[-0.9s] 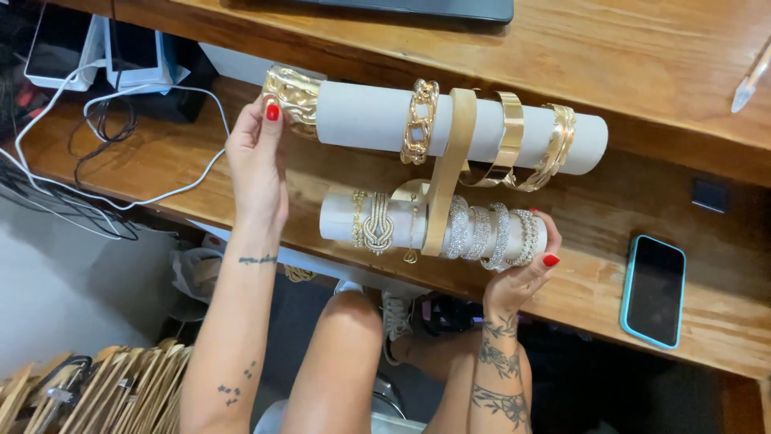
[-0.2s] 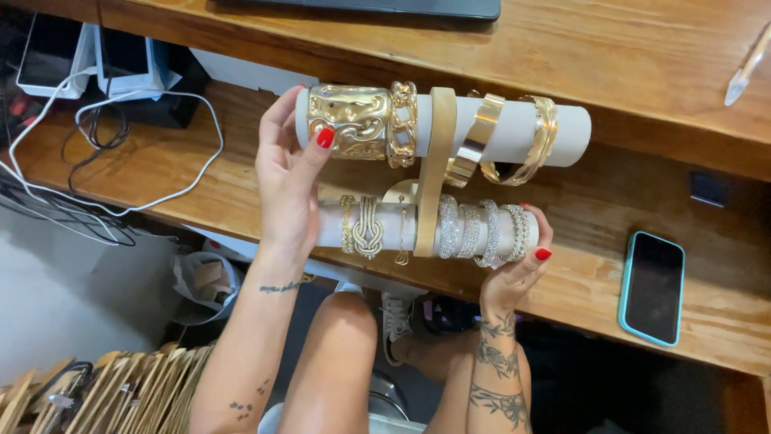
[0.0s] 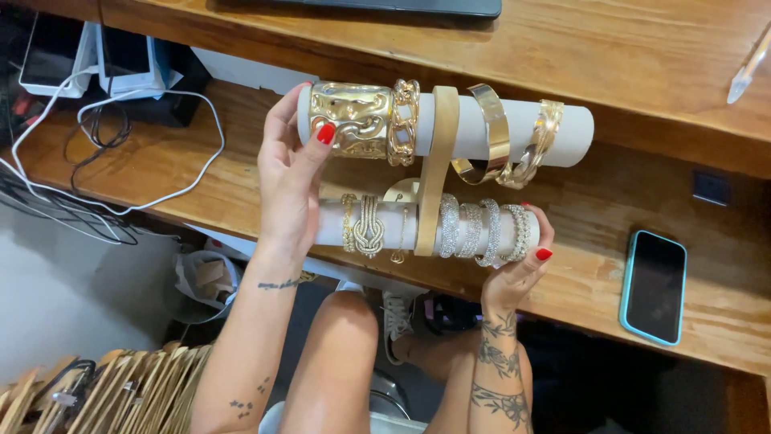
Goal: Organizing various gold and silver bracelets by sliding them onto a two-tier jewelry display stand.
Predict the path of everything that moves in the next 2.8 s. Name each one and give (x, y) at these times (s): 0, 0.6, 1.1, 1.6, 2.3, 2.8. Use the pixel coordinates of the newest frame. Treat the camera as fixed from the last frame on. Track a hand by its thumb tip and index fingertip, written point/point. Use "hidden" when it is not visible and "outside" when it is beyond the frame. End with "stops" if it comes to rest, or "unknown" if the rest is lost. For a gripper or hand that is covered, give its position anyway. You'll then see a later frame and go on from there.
left hand: (329, 128)/(304, 87) (278, 143)/(281, 102) (302, 218)/(338, 186) (310, 215)/(330, 191) (313, 216)/(330, 190) (319, 219)/(330, 195)
right hand: (557, 255)/(532, 211) (554, 253)/(530, 208) (561, 244)/(536, 198) (509, 249)/(530, 199) (499, 243)/(524, 204) (510, 244)/(522, 212)

